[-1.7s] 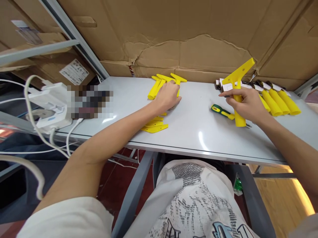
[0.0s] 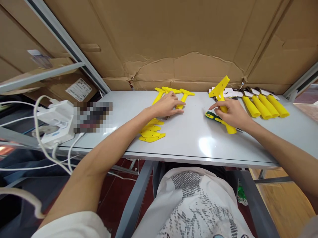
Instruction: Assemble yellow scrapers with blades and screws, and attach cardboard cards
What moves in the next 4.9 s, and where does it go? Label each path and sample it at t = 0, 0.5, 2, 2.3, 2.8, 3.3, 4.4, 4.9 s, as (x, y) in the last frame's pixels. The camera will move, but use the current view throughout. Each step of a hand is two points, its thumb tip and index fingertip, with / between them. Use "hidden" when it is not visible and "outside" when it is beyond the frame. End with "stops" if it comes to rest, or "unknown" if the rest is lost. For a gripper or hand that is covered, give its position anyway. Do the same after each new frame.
yellow scraper handle: (224, 109) (225, 109) (215, 128) (212, 131) stops
yellow scraper handle: (183, 100) (175, 94) (177, 98) stops
metal scraper blade: hidden hidden hidden (163, 115) (178, 98) (197, 107) (200, 117) (202, 115)
left hand: (184, 111)/(185, 106) (178, 103)/(176, 105) (164, 115)/(164, 113) (164, 116)/(163, 114) (184, 95)/(176, 96) (200, 106)/(195, 106) (192, 117)/(193, 117) (190, 113)/(190, 116)
right hand: (217, 110)/(209, 111) (217, 110)/(210, 111) (204, 128)/(198, 125) (203, 124)/(198, 121) (208, 112)/(204, 111) (205, 116)/(204, 117) (212, 119)/(209, 119) (207, 115)/(206, 117)

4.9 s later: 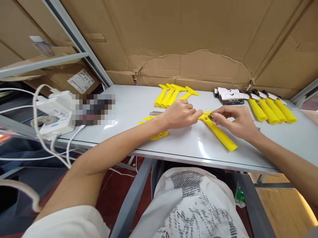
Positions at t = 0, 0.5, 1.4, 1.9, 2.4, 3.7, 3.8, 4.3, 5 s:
yellow scraper handle: (219, 132) (219, 132) (196, 130) (193, 122) (193, 122) (198, 113) (198, 114) (192, 127) (187, 131)
metal scraper blade: (208, 115) (221, 97) (213, 102) (217, 95) (222, 94) (218, 95) (220, 96) (214, 105) (211, 108)
left hand: (196, 112)/(194, 115) (211, 145)/(223, 134) (204, 124)/(199, 121) (236, 162)/(237, 157) unknown
right hand: (214, 116)/(212, 118) (227, 101)/(232, 97) (225, 108)/(236, 108) (227, 102)/(238, 104) (229, 99)/(240, 101) (221, 104)/(222, 102) (221, 105)/(224, 104) (216, 112)/(216, 115) (212, 119)/(216, 121)

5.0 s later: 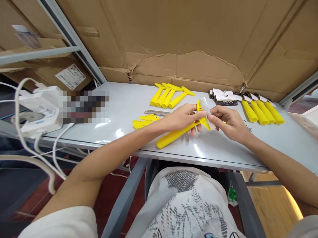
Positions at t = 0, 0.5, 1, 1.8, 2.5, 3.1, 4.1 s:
yellow scraper handle: (181, 131) (154, 99) (153, 98) (166, 112) (176, 128) stops
metal scraper blade: (205, 108) (173, 63) (171, 69) (192, 93) (203, 122) (202, 107) (207, 116)
yellow blade cover plate: (149, 135) (149, 135) (144, 132) (228, 92) (207, 117) (204, 118) (203, 118)
left hand: (213, 113)/(205, 122) (178, 59)/(174, 78) (175, 70)/(169, 81) (193, 93)/(189, 103) (203, 117)/(198, 126) (212, 125)/(202, 125) (206, 129)/(201, 131)
right hand: (206, 119)/(209, 121) (196, 128)/(194, 130) (145, 139)/(148, 141) (220, 99)/(226, 85) (208, 121)/(206, 107) (203, 122)/(202, 118) (205, 118)/(205, 121)

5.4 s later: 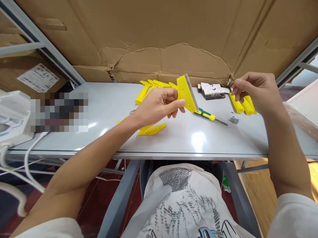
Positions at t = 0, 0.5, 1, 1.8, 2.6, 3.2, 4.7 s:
yellow scraper handle: (159, 107) (160, 108) (162, 114) (159, 113) (158, 114) (163, 117) (170, 128)
metal scraper blade: (192, 91) (194, 113) (197, 121) (198, 122) (198, 123) (199, 127) (192, 102)
yellow blade cover plate: (186, 93) (190, 113) (193, 121) (193, 122) (193, 122) (195, 127) (188, 105)
left hand: (189, 103)/(184, 106) (182, 113)/(185, 117) (186, 124)/(188, 127) (185, 129)/(186, 131) (187, 126)/(189, 125) (186, 137)/(193, 137) (192, 111)/(188, 105)
right hand: (230, 85)/(231, 92) (235, 111)/(232, 111) unknown

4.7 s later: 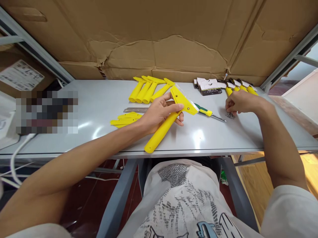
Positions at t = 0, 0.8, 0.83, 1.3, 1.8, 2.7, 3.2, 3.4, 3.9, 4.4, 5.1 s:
yellow scraper handle: (165, 126) (164, 127) (164, 127) (164, 128) (164, 132) (163, 133) (163, 133) (164, 131) (169, 115) (158, 126) (161, 115)
metal scraper blade: (188, 98) (186, 100) (186, 99) (184, 101) (185, 102) (187, 103) (188, 105) (190, 103) (195, 101) (191, 124) (191, 131)
yellow blade cover plate: (183, 100) (183, 103) (183, 103) (181, 104) (182, 105) (183, 106) (186, 108) (187, 107) (188, 103) (185, 123) (187, 130)
green and yellow screwdriver: (206, 112) (206, 112) (206, 112) (206, 112) (206, 112) (206, 112) (206, 112) (206, 112) (206, 112) (206, 112) (220, 90)
small metal screw: (228, 112) (209, 100) (207, 100) (192, 111) (187, 116) (189, 117) (189, 116) hidden hidden hidden hidden
left hand: (188, 107)/(183, 101) (188, 109)/(182, 103) (187, 109)/(182, 103) (187, 110)/(182, 105) (188, 113)/(184, 109) (191, 115)/(186, 110) (193, 114)/(186, 110) (193, 113)/(188, 111) (194, 116)/(191, 110) (190, 124)/(192, 122) (184, 127)/(182, 128)
right hand: (229, 111)/(229, 111) (212, 98)/(210, 101) (211, 99)/(208, 103) (196, 112)/(194, 113) (190, 116)/(190, 117) (191, 118)/(190, 117) (191, 117)/(189, 101) (190, 120)/(189, 107) (192, 119)/(193, 114) (219, 100)/(206, 92) (216, 81)/(230, 66)

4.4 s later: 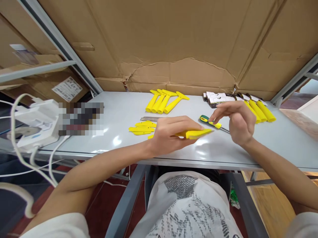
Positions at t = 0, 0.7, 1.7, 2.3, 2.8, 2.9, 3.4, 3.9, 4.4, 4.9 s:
yellow scraper handle: (174, 135) (173, 125) (174, 125) (174, 125) (181, 122) stops
metal scraper blade: (203, 135) (201, 141) (201, 143) (202, 142) (209, 138) (208, 138) (208, 136) stops
yellow blade cover plate: (198, 134) (197, 141) (197, 142) (198, 143) (206, 138) stops
green and yellow screwdriver: (214, 124) (229, 104) (215, 112) (211, 113) (211, 106) (214, 108) (214, 106) (214, 106) (218, 108) (213, 108)
left hand: (202, 135)/(204, 133) (194, 137)/(192, 138) (195, 139)/(193, 139) (197, 138)/(196, 137) (203, 132)/(202, 132) (204, 133)/(202, 134) (202, 132)/(201, 133) (205, 132)/(201, 133) stops
right hand: (229, 114)/(217, 108) (226, 97)/(238, 84) (211, 107)/(229, 96) (228, 107)/(224, 93) (216, 90)/(217, 83) (217, 94)/(224, 87) (229, 95)/(227, 85) (224, 99)/(228, 84) (225, 97)/(229, 88) (227, 97)/(220, 87)

